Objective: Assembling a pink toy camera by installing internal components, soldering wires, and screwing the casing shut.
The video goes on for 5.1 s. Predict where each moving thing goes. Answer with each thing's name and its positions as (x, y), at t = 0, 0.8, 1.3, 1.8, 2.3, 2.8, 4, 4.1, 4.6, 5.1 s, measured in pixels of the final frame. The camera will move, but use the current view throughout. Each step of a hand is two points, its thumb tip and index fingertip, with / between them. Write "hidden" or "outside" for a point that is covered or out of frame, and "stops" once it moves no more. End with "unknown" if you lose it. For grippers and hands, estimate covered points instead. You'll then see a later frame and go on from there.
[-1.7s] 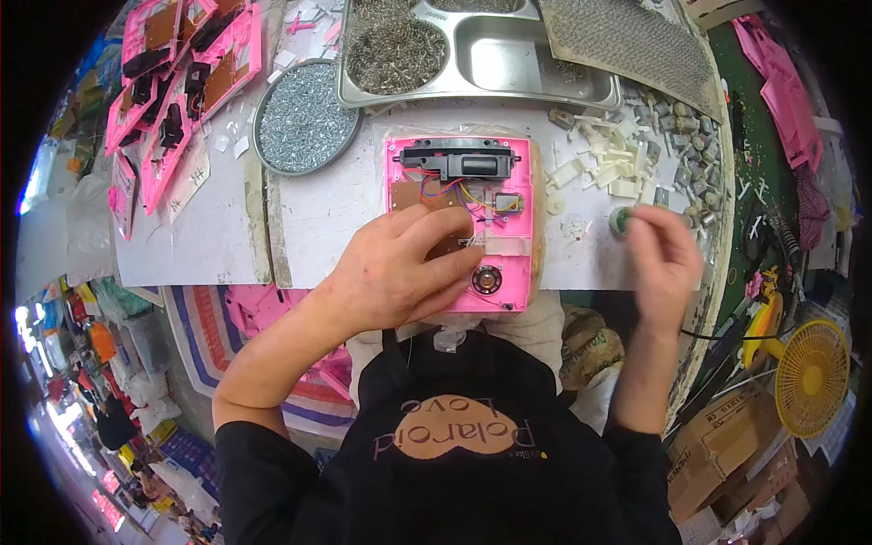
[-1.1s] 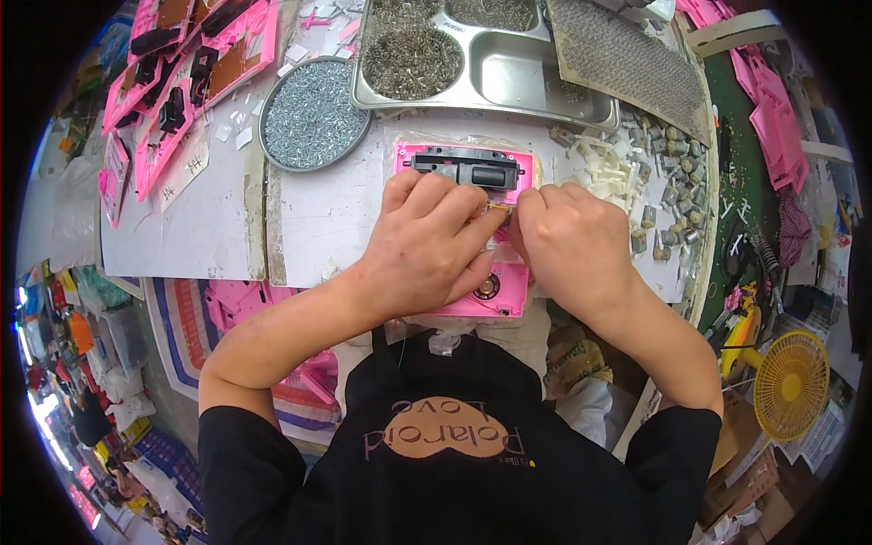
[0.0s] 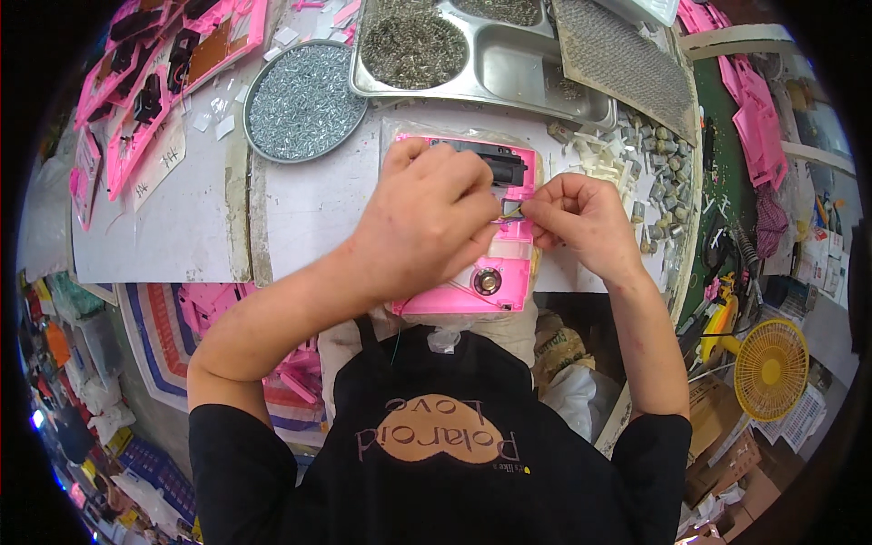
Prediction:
pink plastic back cover: hidden (772, 147) (756, 111) (760, 132) (759, 124) (754, 116) (790, 133) (795, 136) (600, 110) (543, 138)
left hand: (480, 238)/(493, 216) (479, 224)/(501, 205) (484, 225)/(504, 206) (489, 235)/(508, 213) (484, 235)/(513, 214) (488, 222)/(507, 209) (502, 262)/(523, 204) (503, 261)/(522, 203) (307, 127)/(477, 133) (389, 126)/(429, 47)
right hand: (525, 204)/(528, 210) (732, 115)/(730, 114) (743, 112)/(749, 110) (732, 137)/(736, 135) (742, 134)/(756, 119) (737, 125)/(742, 130) unknown

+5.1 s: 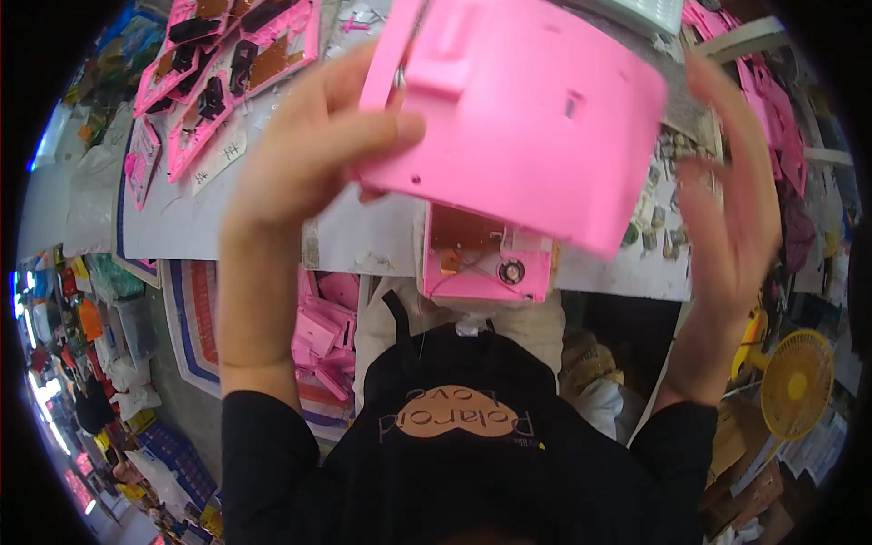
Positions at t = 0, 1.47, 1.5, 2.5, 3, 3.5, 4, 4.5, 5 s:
pink plastic back cover: (515, 116) (492, 215) stops
left hand: (413, 117)/(446, 63) (454, 260)/(429, 186) (452, 261)/(427, 188) (356, 145)/(356, 130) (350, 115)/(345, 112) (433, 164)/(422, 163) (429, 187)/(430, 178) (354, 123)/(344, 119) (361, 121)/(351, 120)
right hand: (655, 179)/(655, 99) (534, 273)/(539, 204) (535, 273)/(539, 205) (534, 266)/(527, 223) (386, 110)/(382, 101) (403, 78)/(410, 74) (551, 157)/(551, 151) (556, 199)/(560, 189) (534, 229)/(536, 212)

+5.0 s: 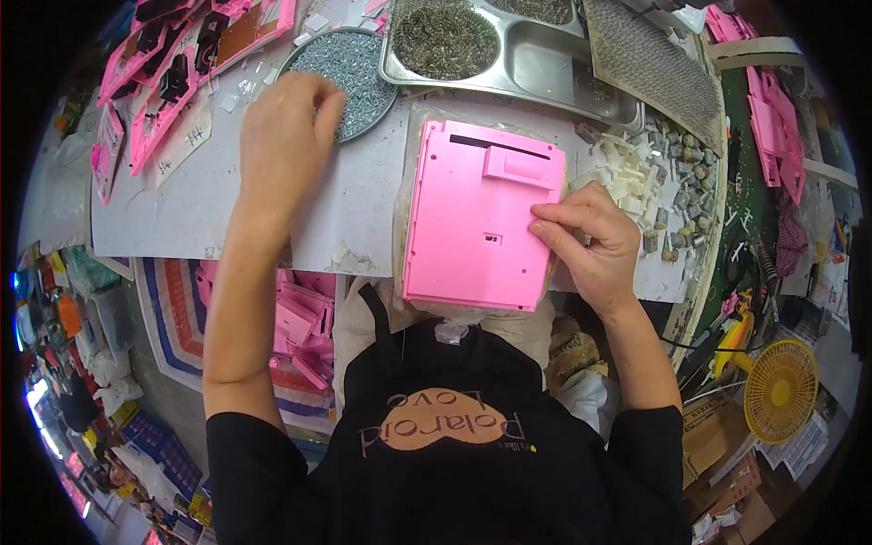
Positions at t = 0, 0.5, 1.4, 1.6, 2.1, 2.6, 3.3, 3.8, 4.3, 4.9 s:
gray electric screwdriver: hidden hidden hidden hidden (747, 116) (726, 287) (716, 340) (685, 388) (673, 383) (715, 381)
left hand: (343, 100)/(331, 99) (508, 289)/(519, 276) (314, 96)/(302, 84) (317, 99)/(306, 92) (448, 207)/(434, 197) (479, 251)/(484, 237) (348, 83)/(328, 86) (501, 285)/(504, 269) (503, 283)/(503, 269) (510, 283)/(505, 272)
right hand: (535, 229)/(538, 212) (568, 228)/(573, 207) (559, 226)/(564, 210) (739, 96)/(740, 67) (775, 136)/(711, 8) (713, 365)/(697, 229) (682, 396)/(693, 310) (594, 400)/(620, 357) (584, 387)/(609, 352) (650, 418)/(691, 360)

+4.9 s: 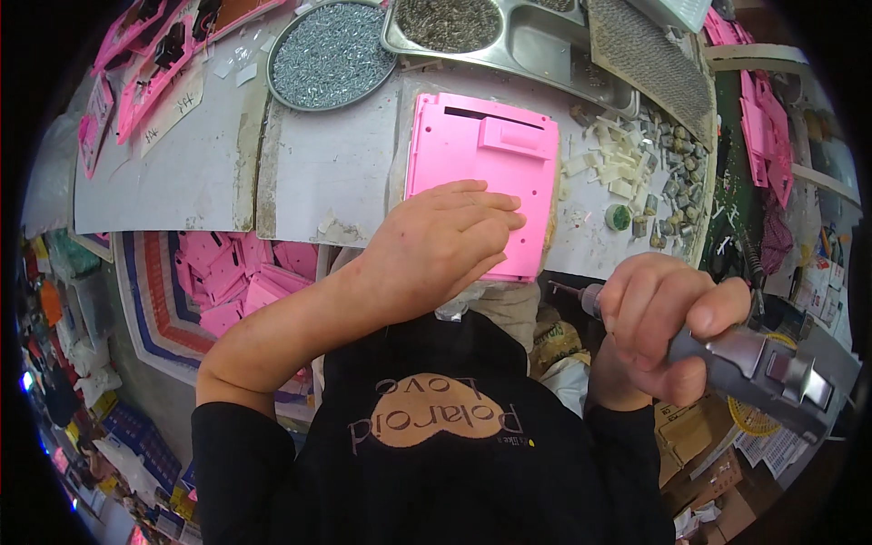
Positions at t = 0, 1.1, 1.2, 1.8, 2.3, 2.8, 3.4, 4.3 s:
gray electric screwdriver: (715, 352) (731, 363) (725, 354) (696, 359) (652, 383) (670, 336) (741, 150) (751, 172)
left hand: (502, 256)/(498, 244) (519, 286)/(527, 274) (513, 269)/(523, 258) (491, 209)/(504, 190) (493, 210)/(508, 189) (494, 219)/(503, 200) (494, 219)/(487, 212) (496, 228)/(496, 209)
right hand: (658, 385)/(699, 321) (709, 405)/(726, 346) (708, 399)/(724, 341) (634, 373)/(659, 317) (558, 365)/(593, 336) (558, 310)/(587, 290) (683, 134)/(686, 126) (790, 282)/(780, 171)

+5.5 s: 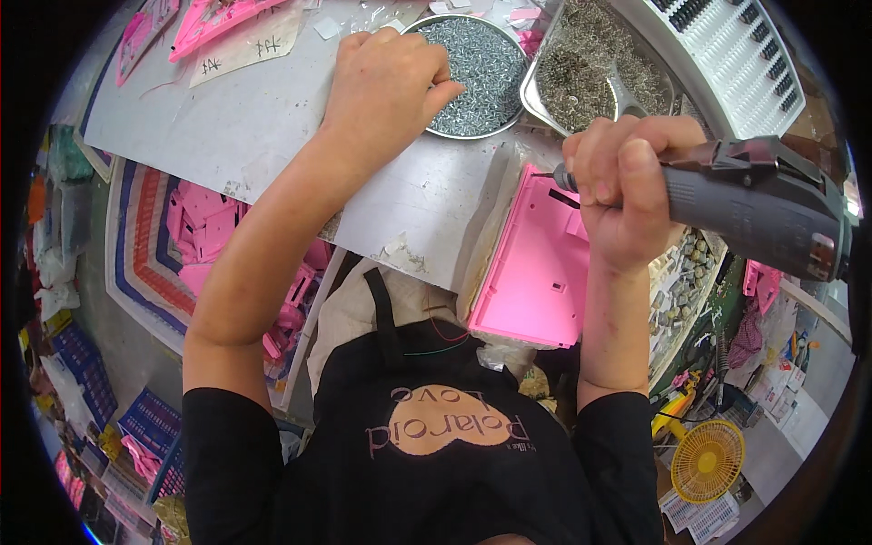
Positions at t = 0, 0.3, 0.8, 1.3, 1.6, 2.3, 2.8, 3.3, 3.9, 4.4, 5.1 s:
gray electric screwdriver: (715, 195) (730, 205) (749, 336) (748, 349) (739, 249) (711, 238) (743, 283) (713, 254) (705, 366) (675, 425) (642, 385)
left hand: (456, 83)/(434, 86) (462, 68)/(449, 64) (519, 246)/(516, 232) (520, 260)/(519, 249) (472, 182)/(446, 185) (481, 238)/(479, 232) (523, 233)/(532, 216) (480, 213)/(484, 203) (500, 276)/(506, 265) (498, 297)/(502, 296) (470, 342)/(465, 331)
right hand: (627, 142)/(632, 136) (659, 149)/(649, 119) (762, 387)/(758, 308) (746, 389)/(741, 313) (688, 220)/(680, 170) (626, 202)/(628, 185) (744, 317)/(731, 247) (621, 226)/(643, 205) (726, 418)/(723, 342) (692, 458)/(686, 402) (549, 361)/(565, 303)

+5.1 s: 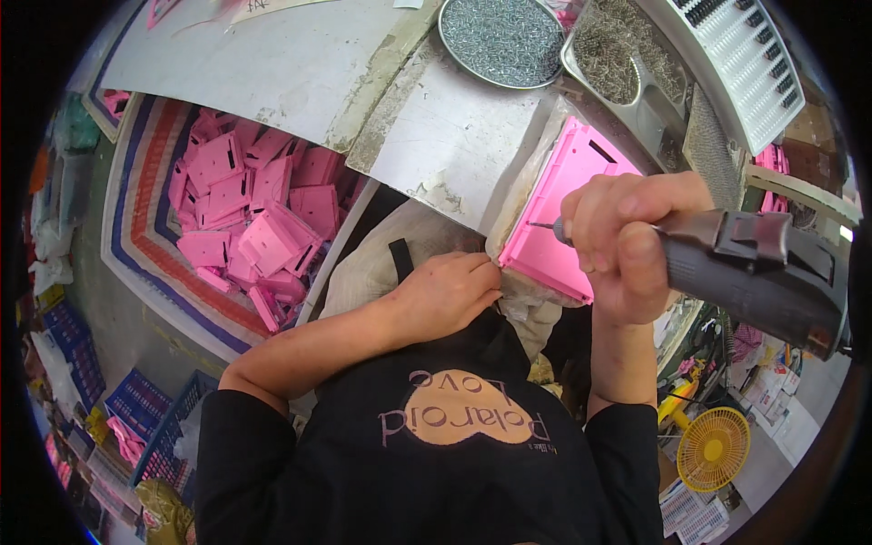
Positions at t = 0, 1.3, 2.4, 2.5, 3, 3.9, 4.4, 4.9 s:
pink toy casing with circuit board, motor and speaker: (572, 214) (572, 214) (572, 214) (572, 214) (581, 207) (238, 256) hidden hidden
pink plastic back cover: (575, 211) (575, 211) (575, 211) (575, 211) (583, 205) (238, 253) hidden hidden
gray electric screwdriver: (715, 259) (703, 372) (772, 339) (754, 300) (741, 338) (783, 304) (815, 212) hidden
pink toy casing with circuit board and loose wires: hidden hidden hidden hidden hidden outside outside (644, 204)
left hand: (495, 299)/(490, 288) (513, 291)/(520, 276) (598, 239)/(618, 227) (589, 240)/(609, 228) (585, 237)/(604, 227) (199, 231)/(185, 236) outside (520, 255)/(541, 245)
right hand: (635, 234)/(633, 197) (675, 422)/(695, 354) (771, 310)/(781, 292) (740, 267)/(742, 256) (719, 310)/(719, 296) (782, 296)/(784, 268) (762, 285)/(791, 274) (664, 209)/(619, 170)

